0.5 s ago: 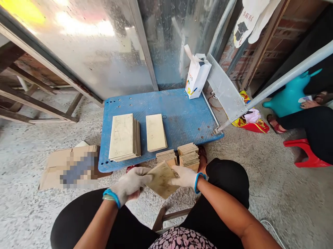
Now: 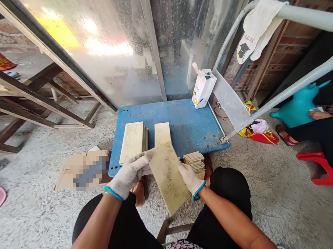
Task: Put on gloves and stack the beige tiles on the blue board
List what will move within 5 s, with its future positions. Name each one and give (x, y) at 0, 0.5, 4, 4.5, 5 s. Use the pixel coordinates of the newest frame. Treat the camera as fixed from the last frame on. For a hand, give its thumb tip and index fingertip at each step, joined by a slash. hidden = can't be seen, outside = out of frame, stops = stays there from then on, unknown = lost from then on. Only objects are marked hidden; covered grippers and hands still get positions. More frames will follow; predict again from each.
beige rectangular tile: (169, 176) (170, 158) (162, 138) stops
left hand: (154, 159)/(155, 157) (165, 156)/(166, 153) (165, 174)/(165, 172) (164, 174)/(164, 175) (158, 172)/(158, 174)
right hand: (177, 162)/(171, 167) (175, 147)/(173, 153) (182, 169)/(182, 170) (181, 172)/(180, 172) (175, 176)/(175, 174)

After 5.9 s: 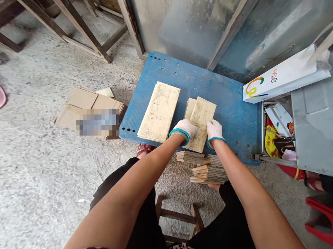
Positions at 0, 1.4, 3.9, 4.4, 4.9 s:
beige rectangular tile: (200, 124) (196, 121) (190, 108) hidden hidden
beige rectangular tile: hidden hidden (199, 127) (194, 123) (193, 122)

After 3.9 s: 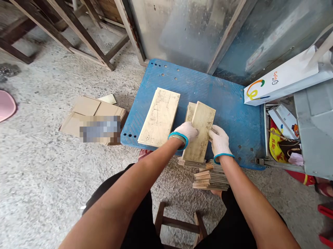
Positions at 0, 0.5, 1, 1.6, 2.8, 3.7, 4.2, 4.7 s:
beige rectangular tile: (199, 133) (195, 128) (194, 127) (195, 126) (196, 129) stops
beige rectangular tile: hidden hidden hidden hidden (191, 167) (193, 175) (206, 161) (204, 128)
left hand: (196, 132)/(194, 131) (192, 126)/(186, 123) (192, 119)/(182, 111) (194, 122)/(186, 111) (187, 156)/(183, 141) unknown
right hand: (208, 131)/(208, 126) (204, 126)/(205, 122) (209, 121)/(213, 120) (200, 128)/(201, 124) (200, 179)/(200, 165) (202, 174)/(198, 171) (230, 141)/(226, 136) (210, 131)/(208, 123)

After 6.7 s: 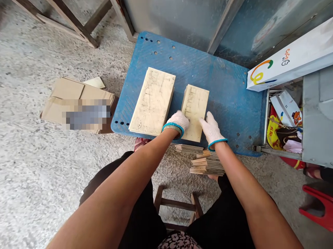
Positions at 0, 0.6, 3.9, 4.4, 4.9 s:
right hand: (199, 118)/(204, 111) (194, 164)/(192, 153) (200, 120)/(198, 118) (204, 145)/(206, 134) (191, 164)/(192, 151)

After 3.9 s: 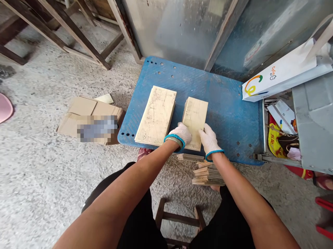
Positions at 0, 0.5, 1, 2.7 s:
right hand: (200, 130)/(198, 128) (205, 154)/(207, 143) (193, 174)/(193, 160) (209, 129)/(207, 122)

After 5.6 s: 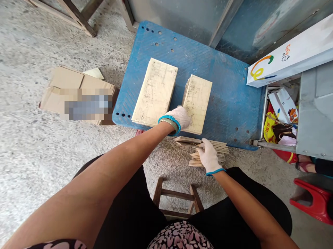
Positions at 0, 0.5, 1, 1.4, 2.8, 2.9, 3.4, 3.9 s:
beige rectangular tile: (190, 144) (188, 147) (195, 157) (214, 135) (195, 105) stops
left hand: (188, 120)/(183, 117) (190, 107)/(185, 90) (179, 150)/(185, 145) (209, 139)/(209, 139) (191, 93)/(186, 87) (189, 100)/(184, 97) (191, 113)/(186, 106) (189, 112)/(186, 108)
right hand: (200, 148)/(201, 140) (195, 155)/(193, 151) (211, 153)/(206, 153) (239, 113)/(234, 110) (206, 105)/(207, 100) (208, 105)/(210, 102) (199, 115)/(197, 114) (207, 137)/(206, 132)

